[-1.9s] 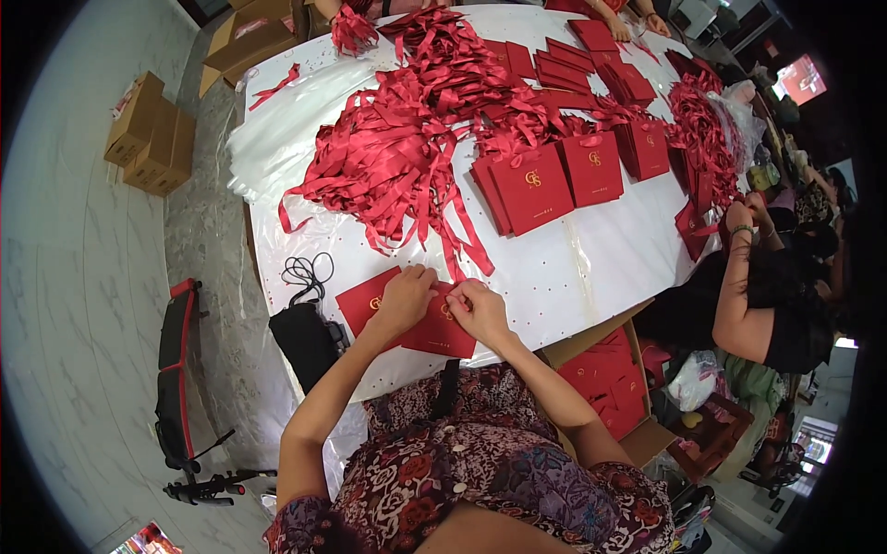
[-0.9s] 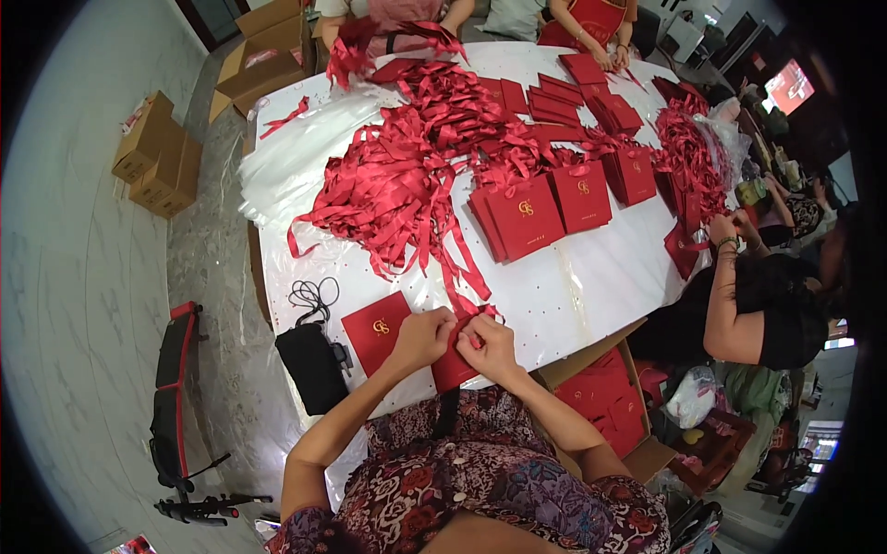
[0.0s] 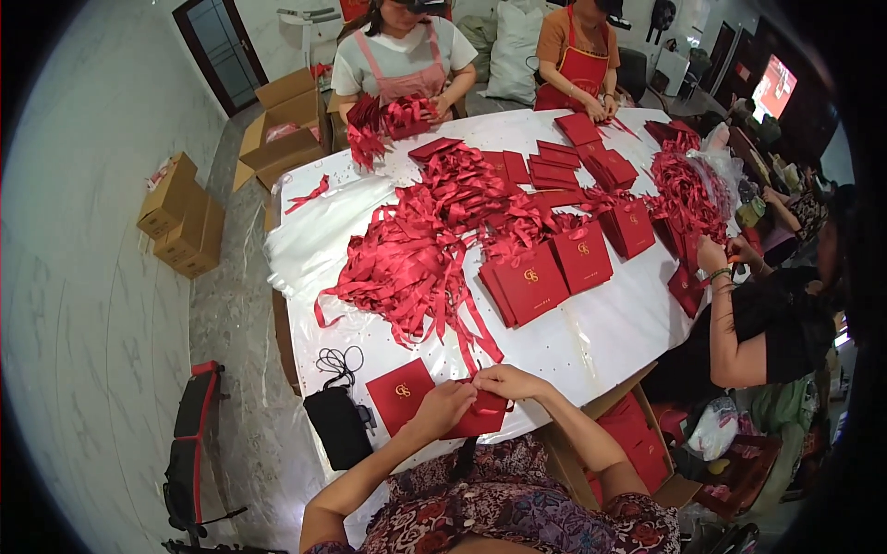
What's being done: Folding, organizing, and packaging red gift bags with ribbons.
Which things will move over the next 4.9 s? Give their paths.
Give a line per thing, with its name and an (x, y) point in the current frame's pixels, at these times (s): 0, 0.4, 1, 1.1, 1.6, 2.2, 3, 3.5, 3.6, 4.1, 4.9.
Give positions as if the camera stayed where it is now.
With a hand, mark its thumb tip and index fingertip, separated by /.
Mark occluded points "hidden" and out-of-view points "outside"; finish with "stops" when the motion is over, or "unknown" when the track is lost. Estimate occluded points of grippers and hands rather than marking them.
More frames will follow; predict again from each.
red gift bag with gold logo: (475, 411) (475, 415) (479, 420) (480, 423) (478, 420) (487, 417) (489, 374) (405, 394) (411, 398) (433, 409) (455, 411)
red satin ribbon: (489, 407) (489, 413) (486, 422) (488, 425) (487, 418) (504, 408) (437, 377) (394, 355) (402, 353) (415, 356) (449, 364)
red satin ribbon: hidden hidden hidden hidden hidden hidden hidden (477, 316) (476, 315) (488, 351) (487, 412)
left hand: (475, 400)/(473, 392) (474, 404)/(470, 390) (469, 394)/(463, 391) (470, 393)/(465, 390) (470, 387)/(466, 388) (486, 377)/(481, 378) (476, 407)/(464, 380) (404, 423)/(409, 387) (419, 424)/(424, 392) (438, 404)/(427, 377) (450, 395)/(448, 380)
right hand: (477, 383)/(477, 387) (469, 382)/(469, 389) (486, 363)/(489, 365) (476, 372)/(475, 373) (472, 377)/(466, 377) (487, 367)/(485, 369) (513, 323)/(506, 323) (489, 343)/(493, 336) (483, 344)/(487, 338) (500, 349)/(500, 347) (467, 388)/(471, 386)

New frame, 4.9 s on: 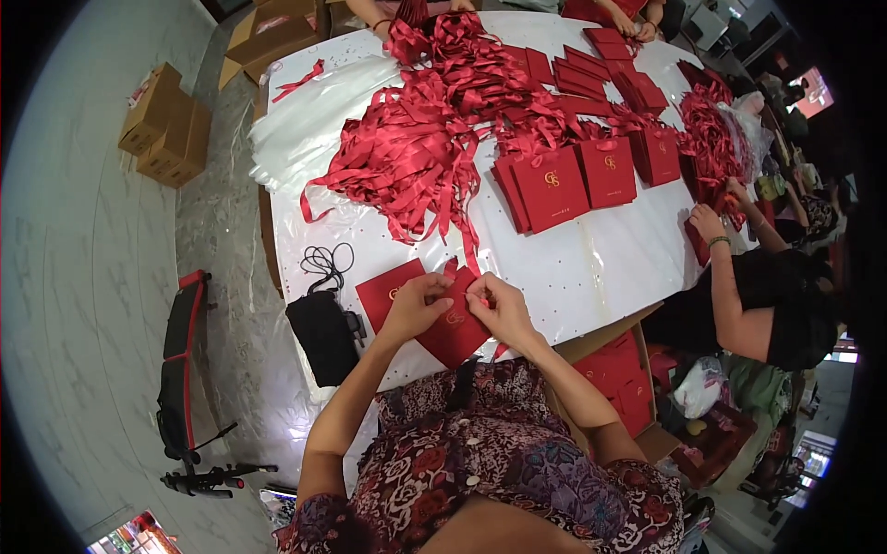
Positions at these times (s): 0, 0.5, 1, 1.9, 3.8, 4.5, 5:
red satin ribbon: (491, 325) (490, 328) (489, 319) (496, 326) (473, 284) (489, 277) (492, 281)
left hand: (450, 302)/(449, 285) (459, 305)/(459, 283) (459, 299)/(463, 279) (465, 305)/(467, 299) (445, 308)/(452, 322) (435, 299)/(435, 274) (445, 294)/(447, 284)
right hand: (470, 296)/(474, 294) (477, 297)/(482, 294) (474, 298)/(475, 292) (473, 296)/(464, 293) (495, 289)/(508, 264) (461, 295)/(465, 291) (461, 296)/(466, 293)

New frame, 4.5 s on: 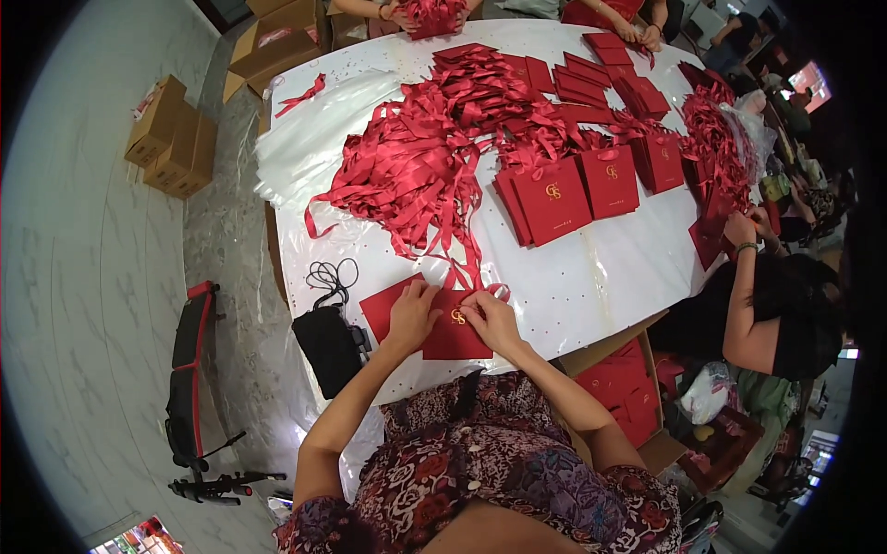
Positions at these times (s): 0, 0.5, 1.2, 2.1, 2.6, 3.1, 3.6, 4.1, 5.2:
red gift bag with gold logo: (457, 325) (461, 331) (470, 340) (476, 337) (476, 341) (474, 343) (477, 344) (480, 340) (509, 331)
red satin ribbon: (492, 291) (495, 294) (493, 287) (507, 334) (480, 318) (478, 317) (479, 320) (486, 324) (538, 272)
left hand: (439, 312)/(439, 288) (449, 308)/(451, 298) (463, 307)/(461, 298) (474, 328)/(477, 315) (458, 327)/(457, 316) (451, 296)/(442, 295) (460, 297)/(451, 300) (469, 301)/(461, 305) (493, 337)/(490, 316)
right hand: (465, 309)/(469, 305) (465, 310)/(470, 307) (468, 317)/(474, 308) (476, 312)/(472, 315) (498, 263)/(493, 264) (478, 282)/(489, 283) (469, 299)/(480, 296) (476, 290)/(474, 287) (548, 244)/(547, 235)

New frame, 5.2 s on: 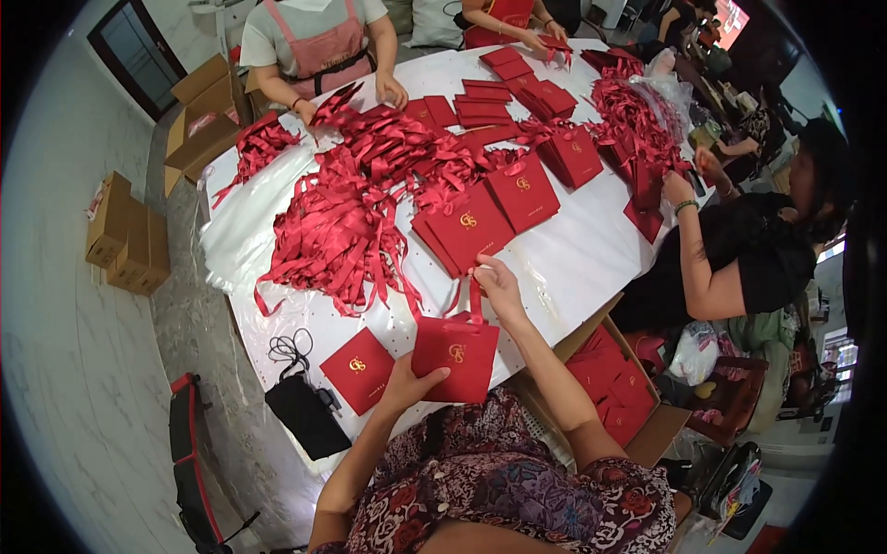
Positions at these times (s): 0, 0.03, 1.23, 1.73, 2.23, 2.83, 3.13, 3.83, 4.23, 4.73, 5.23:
red gift bag with gold logo: (455, 360) (454, 353) (468, 223) (464, 230) (473, 233) (471, 229) stops
left hand: (445, 369)/(438, 350) (445, 362)/(439, 345) (436, 240)/(420, 220) (445, 252)/(425, 216) (441, 238)/(407, 211) (440, 237)/(441, 216) (445, 230)/(443, 207) (507, 364)/(520, 343) (522, 385)/(533, 366) (528, 387)/(536, 368) (512, 387)/(518, 368)
right hand: (477, 269)/(475, 260) (482, 268)/(481, 259) (455, 253)/(458, 221) (443, 224)/(453, 199) (429, 221)/(429, 210) (465, 237)/(459, 226) (509, 345)/(507, 338) (564, 366)/(572, 350) (557, 350)/(559, 336) (556, 354)/(555, 340) (555, 352)/(555, 344)

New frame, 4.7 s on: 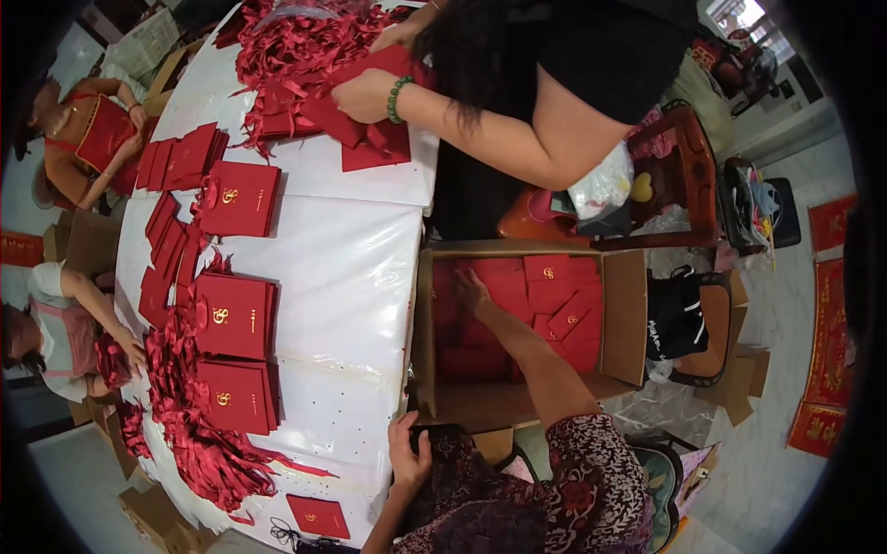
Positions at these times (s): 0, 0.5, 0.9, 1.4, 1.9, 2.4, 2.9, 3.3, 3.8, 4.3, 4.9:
stack of flat red gift bags: (478, 288) (477, 287) (474, 289) (480, 281) (482, 290) (483, 290) (490, 285) (499, 300) (394, 493) (294, 553) (282, 543)
left hand: (425, 434)/(415, 414) (418, 437)/(407, 419) (415, 435)/(407, 419) (419, 432)/(410, 417) (414, 431)/(407, 415) (406, 430)/(400, 416) (407, 427)/(400, 413) (410, 431)/(404, 417) (412, 472)/(358, 452) (340, 513)/(303, 510) (340, 502)/(299, 523)
right hand: (465, 303)/(454, 290) (464, 298)/(459, 288) (462, 296)/(456, 289) (469, 287)/(469, 282) (474, 305)/(469, 294) (479, 308)/(476, 300) (496, 295)/(489, 285) (534, 292)/(515, 264) (465, 429)/(422, 399) (331, 502)/(296, 492) (344, 497)/(282, 484)

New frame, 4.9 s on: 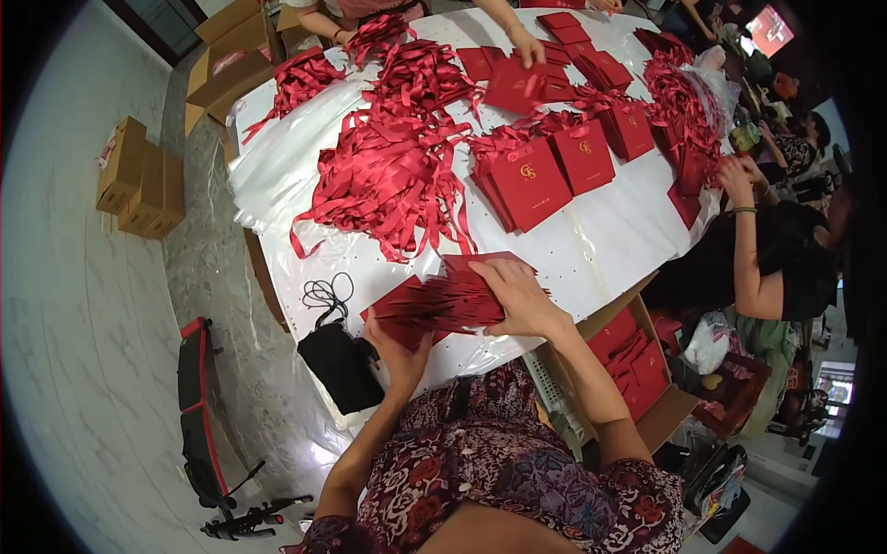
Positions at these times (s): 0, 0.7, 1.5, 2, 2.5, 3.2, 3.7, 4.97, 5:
stack of flat red gift bags: (450, 301) (457, 297) (468, 294) (441, 268) (440, 260) (483, 258) (477, 259) (466, 272) (472, 271)
smaller stack of flat red gift bags: hidden hidden hidden (490, 320) (515, 314) (510, 332) (497, 329) (433, 329) (433, 329)
left hand: (431, 333)/(374, 307) (443, 331)/(398, 301) (452, 327)/(444, 293) (469, 327)/(458, 288) (503, 326)/(480, 278) (490, 351)/(489, 322) (487, 354)/(469, 319) (453, 283)/(403, 236) (455, 288)/(415, 241)
right hand: (491, 330)/(476, 264) (494, 332)/(490, 262) (491, 319)/(482, 264) (448, 280)/(472, 248) (461, 273)/(472, 242) (505, 270)/(513, 245) (500, 273)/(507, 243) (493, 291)/(495, 263) (494, 291)/(497, 262)

